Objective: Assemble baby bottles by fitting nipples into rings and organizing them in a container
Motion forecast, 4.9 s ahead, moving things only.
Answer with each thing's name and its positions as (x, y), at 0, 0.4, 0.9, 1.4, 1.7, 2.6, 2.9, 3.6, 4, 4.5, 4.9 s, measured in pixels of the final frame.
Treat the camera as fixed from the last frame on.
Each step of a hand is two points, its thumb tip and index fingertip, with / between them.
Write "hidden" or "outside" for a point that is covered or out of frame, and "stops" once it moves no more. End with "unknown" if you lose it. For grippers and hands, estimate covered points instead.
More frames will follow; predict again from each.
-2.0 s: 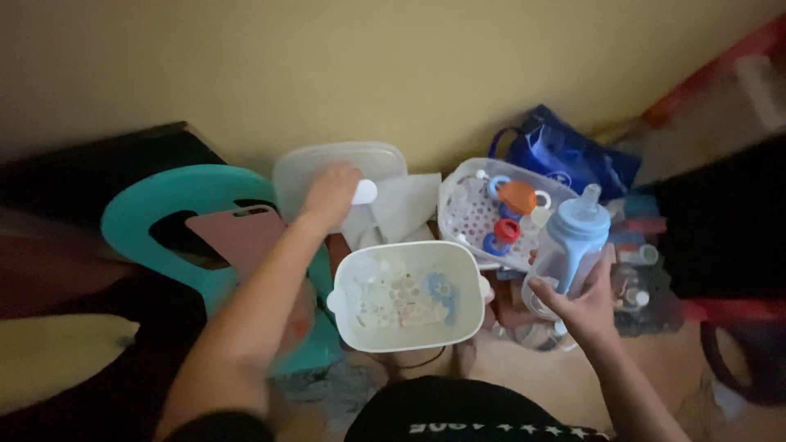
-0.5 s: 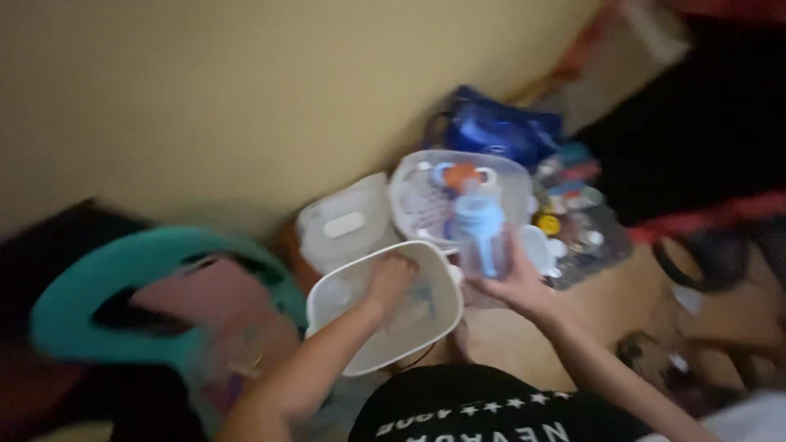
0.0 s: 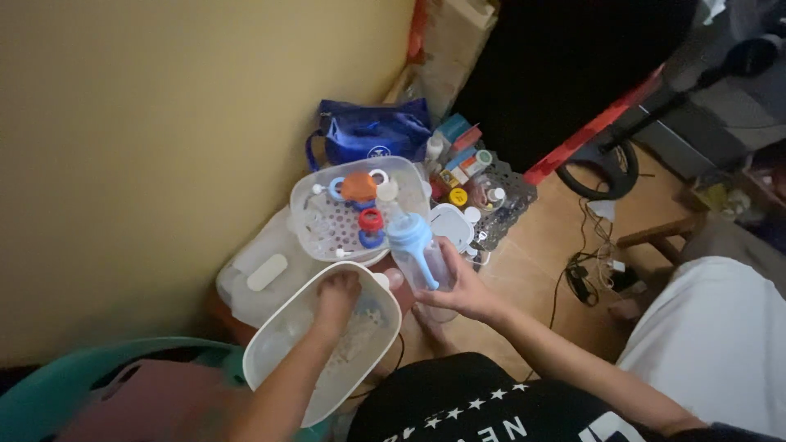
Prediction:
baby bottle with blue collar and handles: (419, 257) (425, 260) (423, 262) (391, 283) (363, 323) (319, 331) (298, 323) hidden hidden hidden hidden
clear bottle cap: hidden hidden (338, 294) (313, 276) (323, 325) hidden hidden hidden hidden hidden hidden
silver foil pouch: hidden hidden hidden hidden hidden hidden (429, 99) (429, 99) (429, 99) (425, 93) (447, 30)
brown paper packet: hidden hidden hidden hidden hidden (415, 88) (415, 88) (415, 88) (407, 80) (399, 73) (407, 13)
left hand: (345, 291)/(348, 279) (347, 291)/(353, 281) (339, 297)/(340, 288) (332, 282)/(319, 250) (351, 340)/(338, 296) (310, 328)/(299, 291) (290, 336)/(273, 307) (432, 105)/(420, 96) (401, 104)/(394, 89) (393, 83)/(391, 80) (390, 32)/(385, 36)
right hand: (417, 297)/(420, 243) (425, 304)/(426, 248) (423, 302)/(422, 246) (403, 320)/(386, 259) (383, 353)/(358, 293) (451, 255)/(455, 232) (488, 231)/(494, 218) (515, 213)/(503, 215) (510, 221)/(506, 224) (510, 240)/(509, 232) (524, 232)/(533, 230)

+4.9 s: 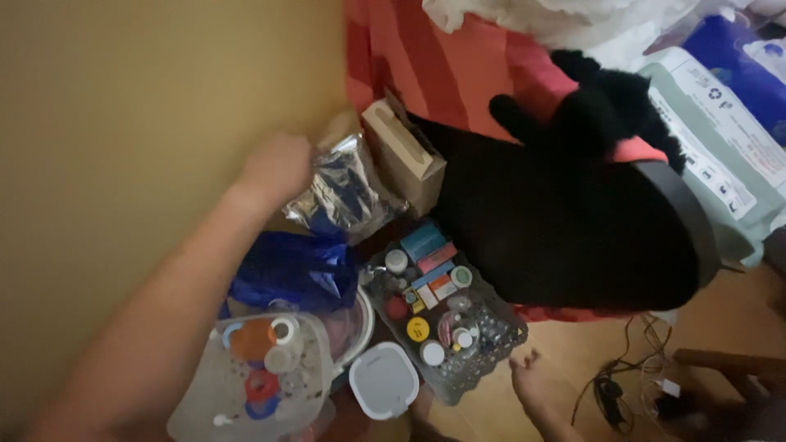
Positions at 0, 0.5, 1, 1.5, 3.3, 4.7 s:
silver foil pouch: (344, 190) (326, 194) (304, 215) (323, 208) (339, 194) (341, 195)
brown paper packet: (336, 133) (315, 129) (312, 142) (327, 138) (346, 107) (341, 133)
gray basket of medicines: (442, 313) (442, 313) (437, 307) (447, 306) (429, 317) (408, 313)
left hand: (306, 163)/(306, 163) (284, 172)/(286, 169) (274, 177)/(277, 176) (291, 176)/(292, 175) (308, 145)/(305, 148) (311, 166)/(308, 169)
right hand: (514, 353)/(529, 348) (467, 308)/(462, 289) (359, 318)/(355, 307) (419, 307)/(416, 295) (451, 401)/(450, 373) (460, 308)/(462, 315)

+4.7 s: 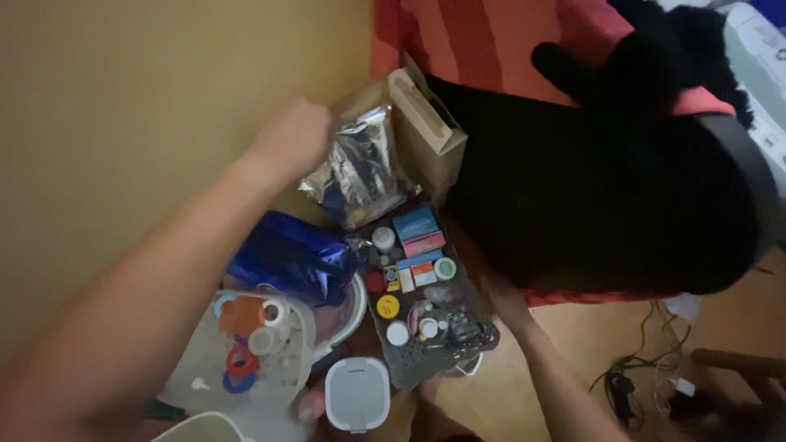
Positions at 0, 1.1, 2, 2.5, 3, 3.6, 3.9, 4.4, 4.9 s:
silver foil pouch: (360, 168) (359, 168) (502, 292) (530, 333) (552, 319) (535, 294) (514, 289) (494, 289) (484, 308)
brown paper packet: (362, 102) (370, 101) (585, 288) (558, 273) (510, 229) (521, 233) (507, 230) (447, 269) (447, 269)
gray basket of medicines: (420, 295) (425, 289) (440, 273) (440, 273) (440, 273) (440, 273) (440, 273) (378, 281) (326, 320)
left hand: (328, 136)/(326, 140) (314, 142)/(333, 137) (482, 253)/(479, 248) (513, 235)/(512, 232) (468, 209)/(477, 207) (465, 225)/(487, 211) (468, 231)/(486, 209) (413, 374)/(406, 343) (250, 435)/(249, 414)
right hand: (474, 293)/(476, 300) (502, 320)/(474, 312) (450, 323)/(487, 302) (516, 365)/(529, 355) (523, 340)/(535, 340) (507, 299)/(508, 292) (480, 302)/(482, 286) (478, 294)/(479, 293) (423, 321)/(421, 336)

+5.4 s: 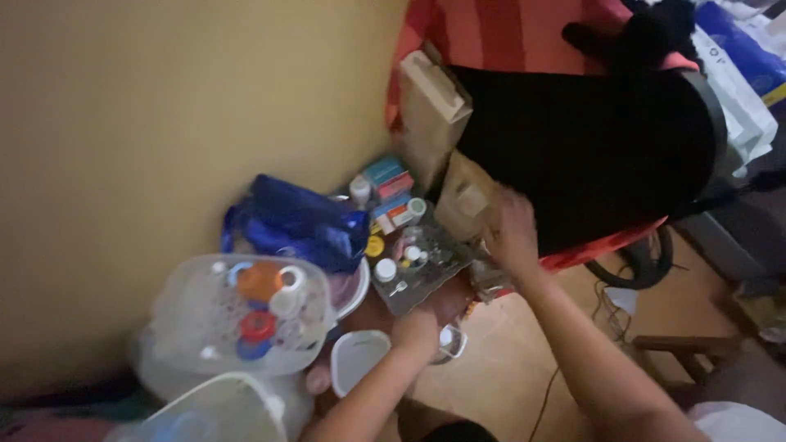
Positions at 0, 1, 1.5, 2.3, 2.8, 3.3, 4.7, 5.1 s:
baby bottle with blue collar and handles: (166, 430) (166, 430) (166, 430) (166, 430) (166, 430) (166, 430) outside outside
clear bottle cap: hidden hidden hidden hidden hidden hidden outside (225, 402)
silver foil pouch: (491, 275) (491, 275) (491, 275) (498, 264) (492, 255) stops
left hand: (440, 326)/(430, 327) (454, 271)/(458, 275) (459, 214)/(442, 215) (430, 303)/(429, 309) (447, 300)/(442, 305) (240, 392)/(217, 380) outside/(144, 431) (267, 441)/(225, 363)
right hand: (483, 225)/(491, 196) (491, 202)/(484, 183) (485, 210)/(478, 197) (513, 276)/(495, 274) (485, 307)/(469, 313) (353, 309)/(348, 328) outside/(237, 375) outside/(300, 354)

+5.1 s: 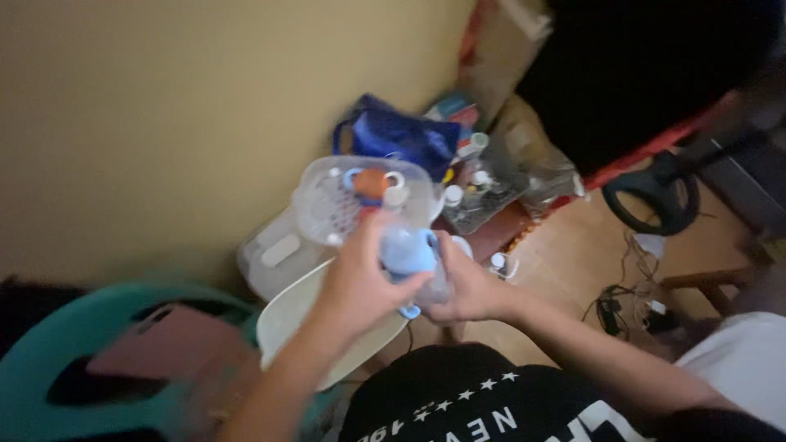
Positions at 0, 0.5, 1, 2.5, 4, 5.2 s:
baby bottle with blue collar and handles: (415, 263) (547, 239) (523, 209) (532, 208) stops
clear baby bottle with blue handles: (367, 296) (367, 296) (367, 296) (367, 296) (422, 281) (446, 281)
left hand: (430, 277)/(395, 214) (541, 265)/(540, 213) (470, 297)/(453, 258) (311, 339)/(282, 316) (393, 292)/(391, 254) (347, 181)/(344, 177)
right hand: (428, 310)/(424, 237) (518, 248)/(545, 222) (507, 224)/(537, 199) (414, 256)/(413, 235) (443, 285)/(428, 248) (452, 267)/(438, 240)

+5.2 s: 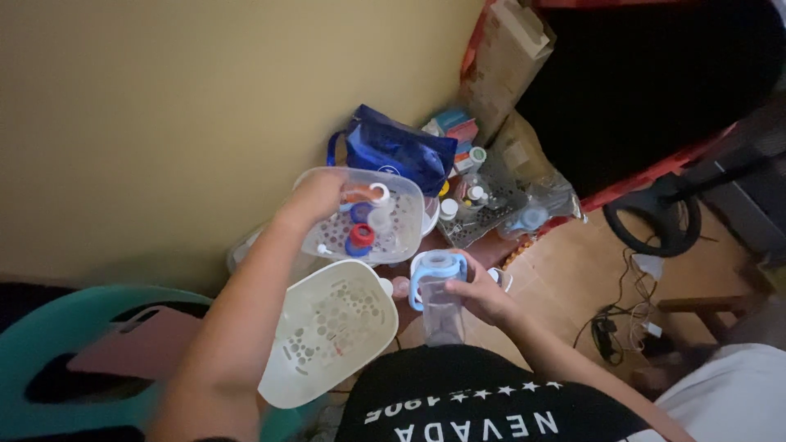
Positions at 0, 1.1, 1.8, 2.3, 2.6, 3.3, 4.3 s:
clear baby bottle with blue handles: (441, 298) (440, 293) (431, 280) (432, 285) (450, 282) (454, 293) (469, 282)
clear nipple with weighted straw: hidden (358, 180) (498, 339) (510, 337) (464, 302) (456, 265) (481, 245)
orange bottle cap: (359, 193) hidden hidden hidden (339, 193) stops
left hand: (342, 192)/(339, 188) (359, 180)/(357, 152) (422, 241)/(443, 186) (445, 257)/(461, 209) (437, 300)/(448, 251) (297, 217)/(297, 207) (315, 191)/(313, 187)
right hand: (448, 286)/(434, 257) (443, 289)/(437, 251) (429, 294)/(434, 242) (428, 303)/(434, 243) (437, 304)/(438, 244) (460, 293)/(458, 238) (483, 278)/(474, 230)

